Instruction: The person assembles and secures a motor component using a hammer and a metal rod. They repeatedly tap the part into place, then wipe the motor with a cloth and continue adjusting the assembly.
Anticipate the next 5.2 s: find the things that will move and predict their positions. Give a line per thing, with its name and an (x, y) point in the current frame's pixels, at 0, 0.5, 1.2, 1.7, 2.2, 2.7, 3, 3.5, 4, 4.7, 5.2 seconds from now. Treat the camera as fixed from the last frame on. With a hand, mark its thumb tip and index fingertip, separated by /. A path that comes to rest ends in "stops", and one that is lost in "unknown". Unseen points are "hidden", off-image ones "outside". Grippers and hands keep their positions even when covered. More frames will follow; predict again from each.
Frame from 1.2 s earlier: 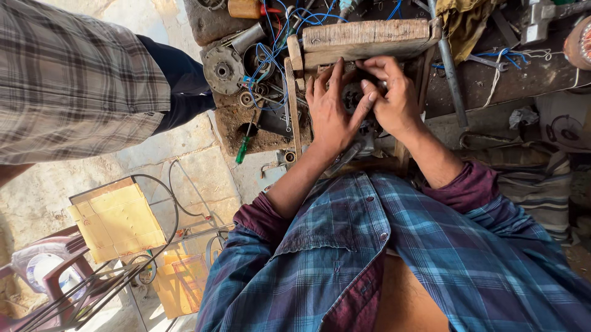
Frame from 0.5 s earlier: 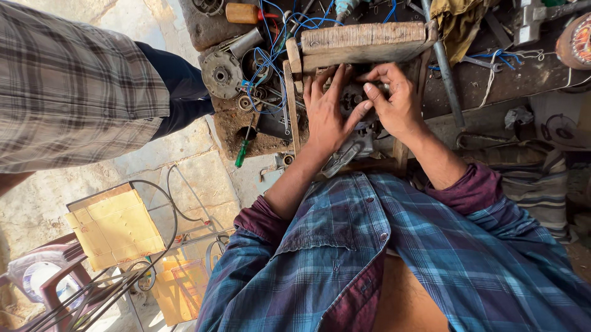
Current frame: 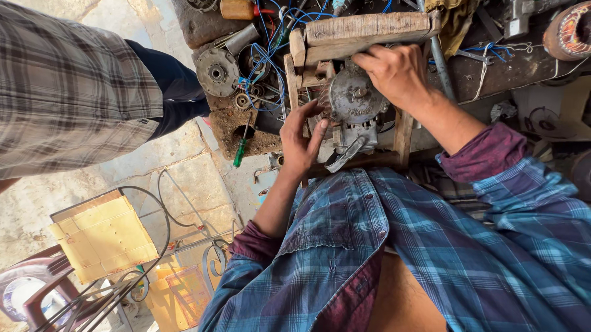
electric motor mounted in a wooden frame: (356, 95) (379, 93) (389, 92) (394, 89) (395, 88) (405, 89) (405, 91) (412, 86) (403, 84) (407, 78) (403, 73)
left hand: (325, 119)/(314, 99) (286, 129)/(279, 119) (274, 134)/(274, 130) (276, 139)/(276, 135) (271, 143)/(271, 139) (273, 143)/(273, 139) (271, 141)/(271, 139) (272, 141)/(273, 138) (275, 140)/(275, 137) (280, 143)/(279, 140) (305, 137)/(303, 135)
right hand: (364, 57)/(357, 60) (391, 53)/(394, 56) (404, 52)/(400, 49) (403, 55)/(404, 53) (405, 52)/(409, 51) (423, 54)/(419, 51) (426, 54)/(427, 56) (428, 53)/(422, 51) (420, 48)/(419, 46) (423, 47)/(426, 46) (430, 39)/(429, 44)

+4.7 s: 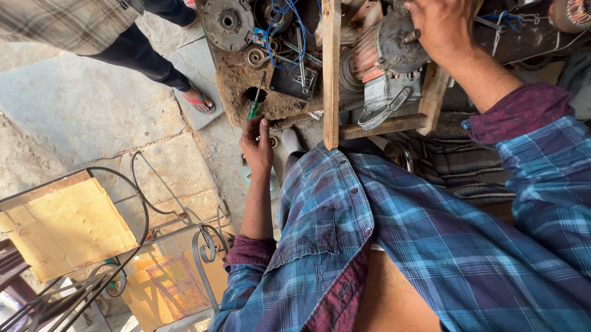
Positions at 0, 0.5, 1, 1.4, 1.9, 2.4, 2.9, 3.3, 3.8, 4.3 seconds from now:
electric motor mounted in a wooden frame: (397, 46) (392, 42) (380, 40) (339, 64) (326, 71) (339, 71) (339, 69) (342, 71) (329, 71) (346, 72)
left hand: (265, 122)/(265, 120) (292, 115)/(289, 113) (329, 96)/(321, 91) (295, 112)/(290, 112) (277, 114)/(255, 106) (319, 91)/(315, 87) (321, 88)/(321, 80) (324, 88)/(322, 79) (326, 30)/(322, 27) (336, 38)/(331, 32)
right hand: (414, 10)/(417, 9) (420, 2)/(419, 8) (436, 45)/(450, 44) (398, 59)/(406, 51) (366, 80)/(368, 81) (355, 37)/(349, 35) (355, 25)/(348, 21) (346, 27)/(349, 18) (443, 53)/(447, 50) (415, 23)/(441, 6)

